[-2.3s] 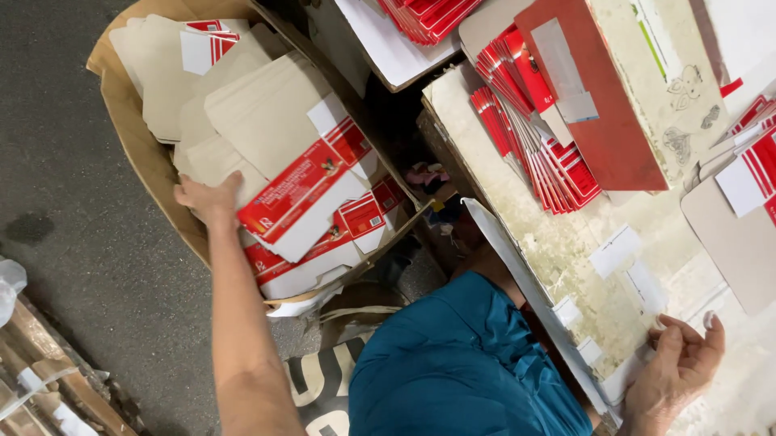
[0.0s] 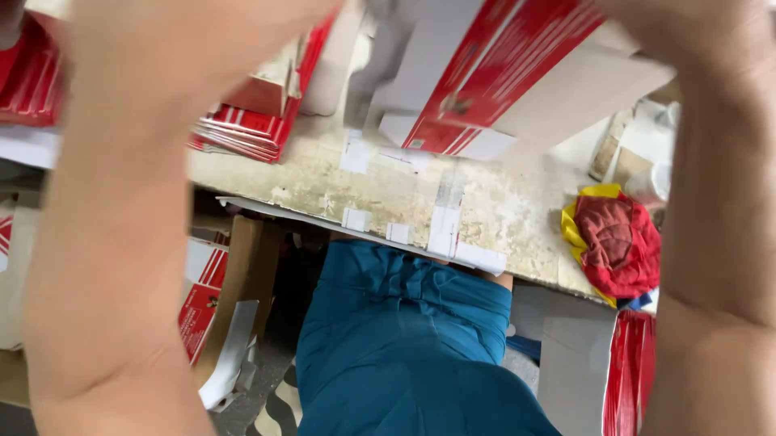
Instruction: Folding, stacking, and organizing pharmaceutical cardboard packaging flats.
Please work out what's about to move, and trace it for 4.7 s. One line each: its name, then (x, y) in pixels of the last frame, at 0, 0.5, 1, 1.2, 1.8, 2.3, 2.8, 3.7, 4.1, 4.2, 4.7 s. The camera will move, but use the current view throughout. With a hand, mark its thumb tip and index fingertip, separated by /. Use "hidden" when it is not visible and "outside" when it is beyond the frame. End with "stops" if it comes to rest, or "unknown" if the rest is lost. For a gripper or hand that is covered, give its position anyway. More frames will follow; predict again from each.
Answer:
stack of red and white carton flats: (198, 303) (198, 303) (144, 321) (142, 317) (46, 332) (256, 53) (457, 36) (430, 59) stops
red and white medicine carton: hidden hidden hidden hidden hidden hidden hidden (452, 35) (450, 191) (458, 207) (479, 230)

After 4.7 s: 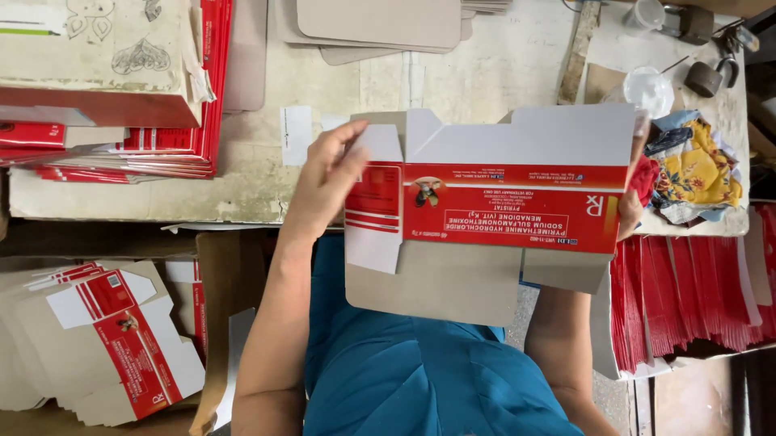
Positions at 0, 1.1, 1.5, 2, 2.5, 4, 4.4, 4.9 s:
red and white medicine carton: (473, 212) (439, 201) (427, 200) (426, 195) (422, 197) (422, 228) (430, 221) (392, 167)
left hand: (371, 155)/(368, 128) (360, 173)/(331, 111) (384, 202)/(348, 141) (383, 195)/(343, 131) (388, 196)/(344, 158) (451, 195)/(436, 202) (442, 184)/(423, 183) (370, 114)/(360, 91)
right hand: (583, 193)/(618, 126) (524, 164)/(565, 105) (686, 120)/(683, 81) (551, 146)/(528, 130) (431, 136)/(408, 109) (425, 119)/(409, 39) (534, 113)/(547, 65) (463, 93)/(485, 36)

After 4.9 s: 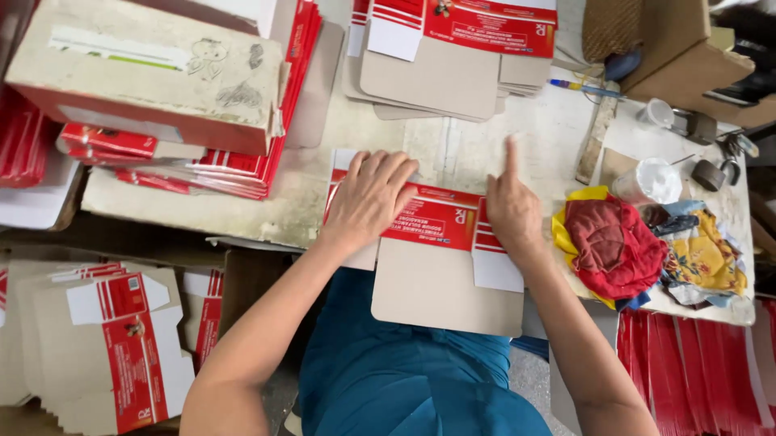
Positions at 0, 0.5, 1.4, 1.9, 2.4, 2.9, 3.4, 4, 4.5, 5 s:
red and white medicine carton: (430, 236) (436, 240) (514, 336) (347, 219) stops
red and white medicine carton: hidden (464, 39) (457, 251) (511, 268) (442, 262) (429, 250) (460, 254) (456, 258) stops
left hand: (415, 187)/(408, 166) (433, 214)/(415, 163) (394, 228)/(394, 203) (422, 204)/(415, 166) (366, 183)/(379, 169) (374, 202)/(369, 169) (428, 250)/(389, 185) (420, 253)/(391, 191) (415, 258)/(388, 195) (420, 251)/(383, 216)
right hand: (496, 178)/(521, 137) (437, 122)/(436, 49) (585, 222)/(655, 184) (630, 229)/(674, 180) (520, 225)/(555, 177) (492, 229)/(547, 183) (527, 221)/(568, 179) (633, 211)/(640, 184) (573, 224)/(557, 204) (436, 203)/(414, 178)

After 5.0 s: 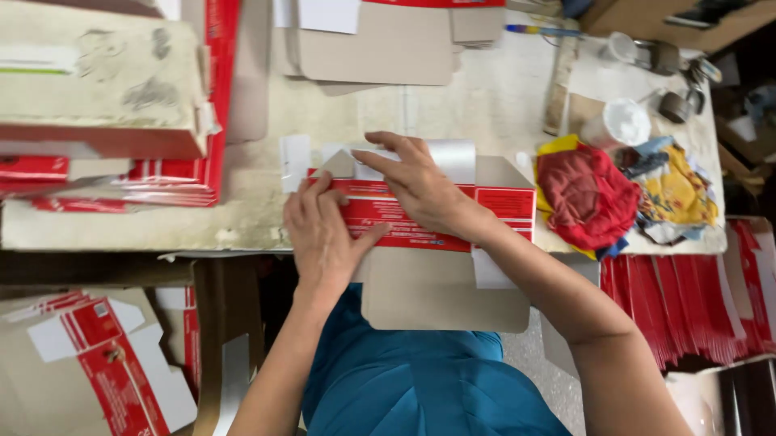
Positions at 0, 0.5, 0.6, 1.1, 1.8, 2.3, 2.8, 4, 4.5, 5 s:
red and white medicine carton: (418, 233) (417, 231) (417, 224) (426, 242) (441, 244) (407, 232) (407, 218) (405, 223) (409, 234) (415, 231)
left hand: (385, 227)/(337, 196) (396, 223)/(376, 167) (403, 188)/(418, 134) (434, 205)/(420, 192) (453, 203)/(433, 198) (391, 184)/(373, 160) (409, 187)/(381, 140) (401, 187)/(391, 146) (401, 193)/(387, 154) (421, 227)/(407, 169)
right hand: (392, 174)/(362, 149) (494, 178)/(535, 129) (504, 176)/(565, 129) (462, 234)/(463, 143) (470, 176)/(454, 101) (472, 171)/(495, 125) (460, 143)/(479, 90) (543, 154)/(593, 105) (447, 71)/(444, 22) (554, 123)/(556, 81)

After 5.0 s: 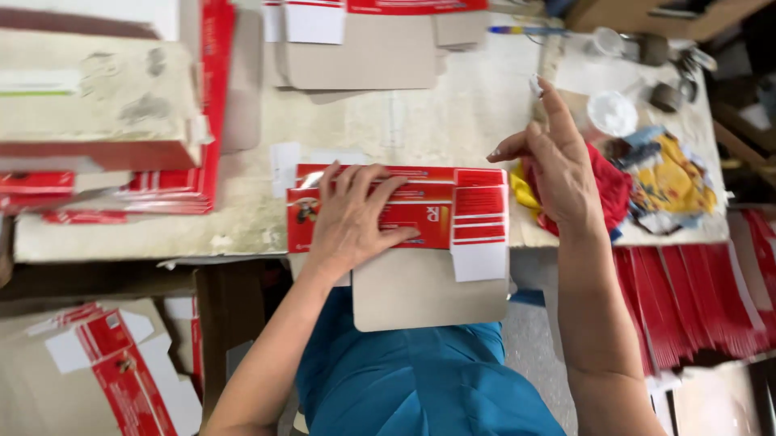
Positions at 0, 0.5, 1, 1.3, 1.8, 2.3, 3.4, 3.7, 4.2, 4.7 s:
red and white medicine carton: (410, 236) (432, 220) (428, 228) (426, 221) (421, 213) (420, 211) (388, 216) (468, 246) (269, 220) (269, 220)
red and white medicine carton: hidden hidden hidden hidden hidden hidden (390, 68) (399, 194) (463, 211) (405, 240)
red and yellow cloth pad: (600, 194) (585, 168) (512, 185) (513, 179) (606, 184) (618, 186) stops
left hand: (416, 232)/(400, 176) (419, 233)/(409, 199) (422, 239)/(411, 195) (423, 234)/(410, 178) (421, 218)/(394, 156) (420, 218)/(402, 158) (413, 215)/(401, 156) (390, 195)/(375, 145) (339, 185)/(316, 144) (315, 182)/(324, 164)
right hand: (542, 124)/(543, 82) (551, 186)/(561, 148) (461, 187)/(457, 160) (518, 154)/(549, 124) (572, 193)/(610, 155) (580, 181)/(602, 147) (418, 145)/(378, 110) (504, 169)/(535, 104) (582, 158)/(653, 96) (476, 186)/(515, 124)

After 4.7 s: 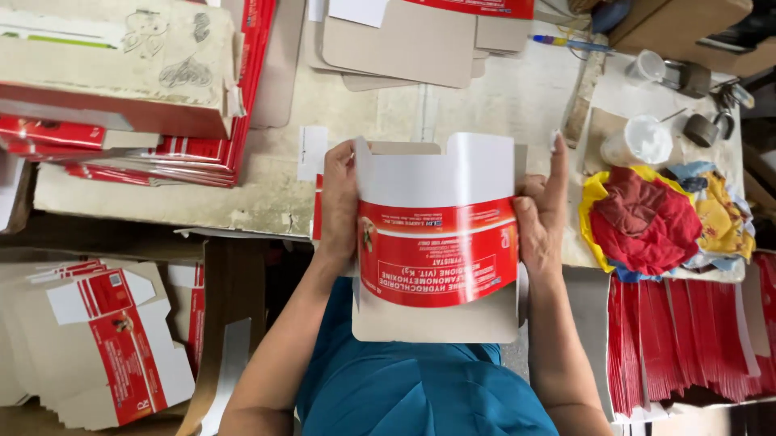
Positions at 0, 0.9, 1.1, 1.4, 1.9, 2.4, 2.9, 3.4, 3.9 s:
red and white medicine carton: (436, 242) (454, 229) (452, 235) (451, 233) (456, 229) (455, 232) (442, 235) (455, 246) (464, 252)
left hand: (355, 172)/(364, 154) (420, 229)/(378, 162) (417, 232)/(381, 166) (414, 232)/(379, 166) (413, 230)/(379, 168) (417, 225)/(376, 190) (415, 232)/(404, 184) (461, 160)/(468, 134) (473, 242)/(450, 244)
right hand: (518, 197)/(564, 139) (529, 189)/(581, 140) (659, 179)/(667, 131) (664, 174)/(676, 142) (587, 183)/(575, 168) (437, 175)/(413, 151) (524, 195)/(556, 156) (516, 214)/(593, 136) (456, 188)/(440, 107)

